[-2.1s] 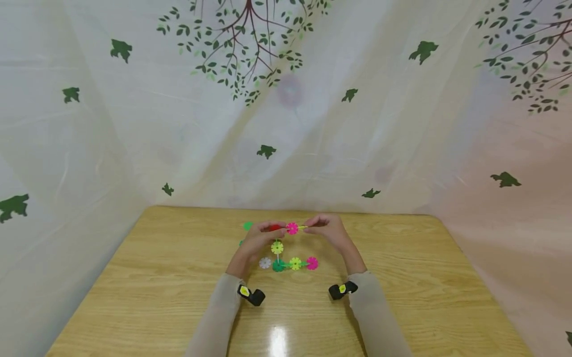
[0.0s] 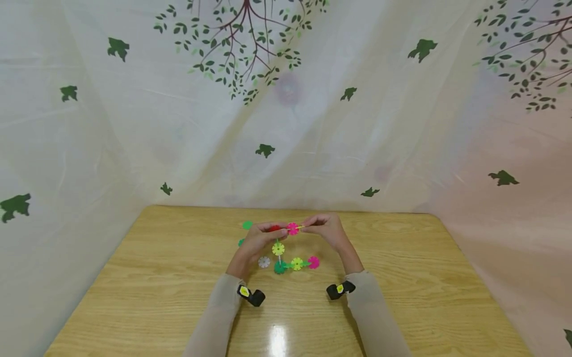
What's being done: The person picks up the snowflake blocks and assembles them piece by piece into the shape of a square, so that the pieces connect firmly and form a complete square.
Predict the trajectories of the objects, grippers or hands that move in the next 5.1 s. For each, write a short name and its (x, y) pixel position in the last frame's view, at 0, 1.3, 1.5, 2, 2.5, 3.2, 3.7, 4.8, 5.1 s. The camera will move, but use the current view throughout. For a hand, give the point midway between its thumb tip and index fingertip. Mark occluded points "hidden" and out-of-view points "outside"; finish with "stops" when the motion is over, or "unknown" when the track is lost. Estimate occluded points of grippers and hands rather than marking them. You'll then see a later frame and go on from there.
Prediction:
multicolored snowflake block assembly: (278, 249) (274, 245) (272, 242) (269, 237) (265, 232) (262, 235) (263, 239) (269, 243) (270, 244)
yellow snowflake block: (301, 227) (297, 224) (295, 220) (288, 213) (282, 207) (279, 210) (283, 216) (291, 222) (291, 223)
white snowflake block: (265, 262) (265, 262) (265, 262) (265, 262) (264, 262) (285, 270) (300, 245) (299, 219) (299, 220)
left hand: (287, 228) (284, 227) (281, 223) (277, 217) (271, 212) (269, 214) (277, 217) (285, 222) (285, 222)
right hand: (303, 228) (298, 225) (302, 221) (282, 244) (264, 264) (282, 274) (297, 244) (299, 215) (299, 215)

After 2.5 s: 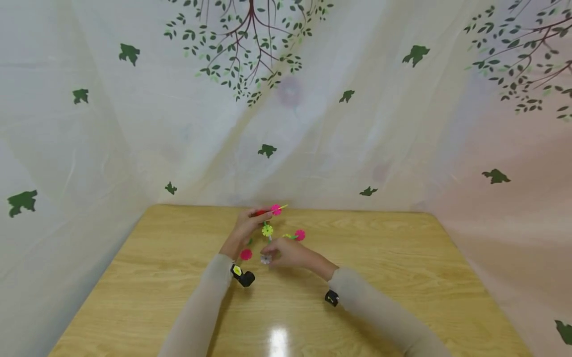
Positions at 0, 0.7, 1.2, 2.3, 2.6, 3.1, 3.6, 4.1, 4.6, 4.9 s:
multicolored snowflake block assembly: (267, 230) (264, 234) (265, 237) (271, 241) stops
yellow snowflake block: (283, 206) (281, 209) (284, 215) (292, 221) stops
white snowflake block: (265, 259) (286, 267) (301, 242) (300, 218) stops
left hand: (272, 211) (270, 213) (278, 216) (287, 220) stops
right hand: (266, 261) (284, 271) (298, 242) (300, 214) stops

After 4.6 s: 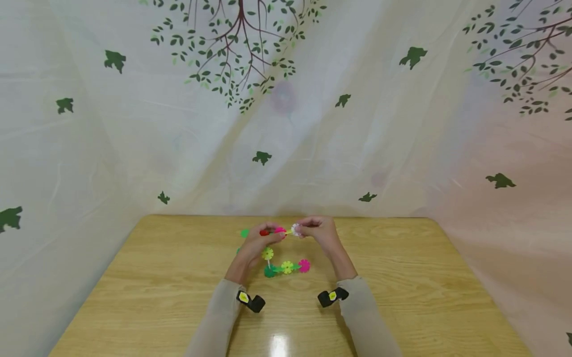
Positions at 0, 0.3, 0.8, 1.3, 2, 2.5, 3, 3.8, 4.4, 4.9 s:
multicolored snowflake block assembly: (268, 254) (267, 253) (266, 255) (259, 263) (244, 273) (243, 275) (239, 278) (248, 276) (263, 272) (274, 273)
yellow snowflake block: (289, 231) (287, 231) (288, 233) (281, 239) (271, 253) (270, 254) (267, 256) (270, 246) (268, 241) (269, 241)
white snowflake block: (296, 230) (296, 230) (296, 231) (289, 237) (280, 251) (278, 254) (274, 256) (277, 243) (273, 234) (272, 233)
light green snowflake block: (245, 233) (245, 233) (245, 233) (245, 233) (245, 233) (245, 233) (247, 234) (286, 241) (297, 236) (286, 235)
left hand: (283, 232) (283, 231) (281, 233) (273, 241) (262, 251) (261, 253) (260, 255) (269, 247) (272, 234) (272, 232)
right hand: (297, 225) (297, 225) (297, 226) (290, 233) (277, 242) (256, 229) (248, 237) (285, 245) (298, 235) (287, 235)

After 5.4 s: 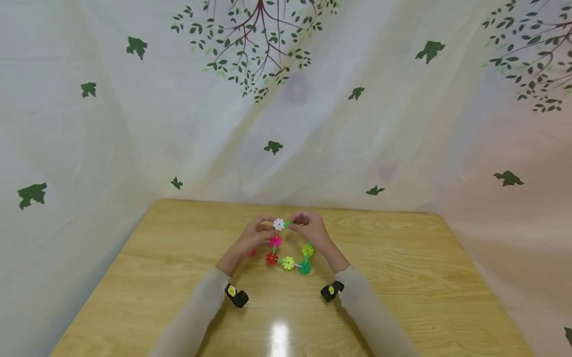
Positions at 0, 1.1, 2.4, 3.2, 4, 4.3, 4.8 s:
multicolored snowflake block assembly: (288, 263) (292, 268) (292, 270) (294, 268) (288, 252) (286, 242) (286, 244)
yellow snowflake block: (277, 233) (276, 242) (277, 241) (276, 241) (269, 226) stops
white snowflake block: (279, 224) (276, 232) (276, 232) (276, 232) (267, 217) stops
light green snowflake block: (288, 224) (284, 233) (285, 232) (283, 232) (274, 220) stops
left hand: (277, 226) (274, 232) (275, 232) (274, 231) (266, 220) stops
right hand: (289, 224) (285, 233) (285, 233) (283, 232) (269, 227) (255, 247) (249, 258)

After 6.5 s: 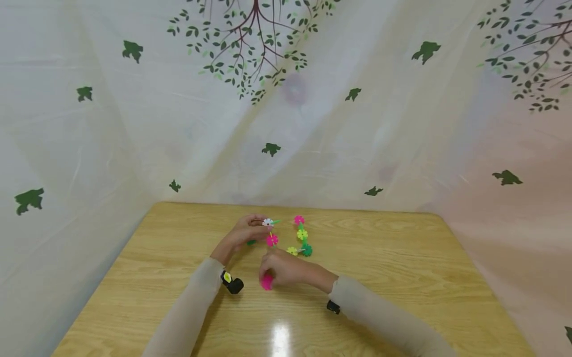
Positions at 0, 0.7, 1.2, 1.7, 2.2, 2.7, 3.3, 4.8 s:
multicolored snowflake block assembly: (291, 252) (284, 247) (287, 257) (290, 258) (290, 258) (290, 262) (287, 272) (282, 294)
yellow snowflake block: (270, 232) (267, 231) (269, 234) (270, 235) (272, 235) (274, 237) (269, 246) (264, 266)
white snowflake block: (267, 222) (266, 221) (268, 224) (269, 225) (272, 224) (273, 226) (268, 234) (263, 255)
light green snowflake block: (275, 222) (274, 222) (276, 226) (277, 226) (280, 225) (282, 228) (276, 237) (272, 256)
pink snowflake block: (266, 282) (279, 266) (288, 227) (289, 224) (290, 225) (290, 228) (285, 236) (280, 256)
left hand: (270, 225) (268, 223) (272, 224) (274, 226) (277, 225) (278, 227) (274, 236) (269, 257)
right hand: (266, 285) (278, 266) (289, 226) (289, 222) (289, 223) (291, 224) (285, 233) (254, 237)

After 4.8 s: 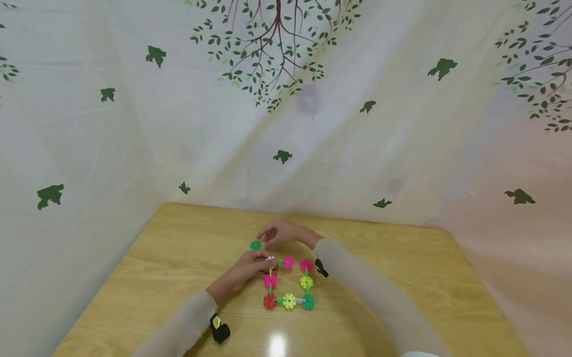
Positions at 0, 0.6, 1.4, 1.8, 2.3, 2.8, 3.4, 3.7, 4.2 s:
multicolored snowflake block assembly: (289, 300) (290, 302) (288, 291) (291, 286) (291, 284) (291, 284) (296, 285) (297, 282) (295, 277)
yellow snowflake block: (271, 272) (270, 272) (269, 263) (271, 259) (274, 257) (274, 255) (278, 256) (279, 253) (277, 250)
white snowflake block: (271, 261) (270, 260) (269, 250) (270, 247) (272, 244) (274, 243) (278, 242) (279, 240) (276, 237)
light green snowflake block: (280, 262) (279, 264) (278, 250) (278, 247) (281, 245) (283, 244) (286, 244) (287, 241) (285, 239)
pink snowflake block: (288, 262) (288, 264) (286, 251) (286, 248) (289, 246) (291, 244) (294, 245) (295, 242) (293, 238)
dark green snowflake block: (256, 245) (269, 244) (299, 241) (299, 244) (300, 244) (300, 244) (304, 243) (304, 241) (302, 239)
left hand: (277, 262) (279, 262) (285, 254) (286, 249) (289, 245) (291, 244) (296, 244) (297, 241) (294, 237)
right hand: (262, 242) (270, 246) (300, 240) (300, 243) (302, 244) (301, 244) (306, 246) (305, 241) (313, 236)

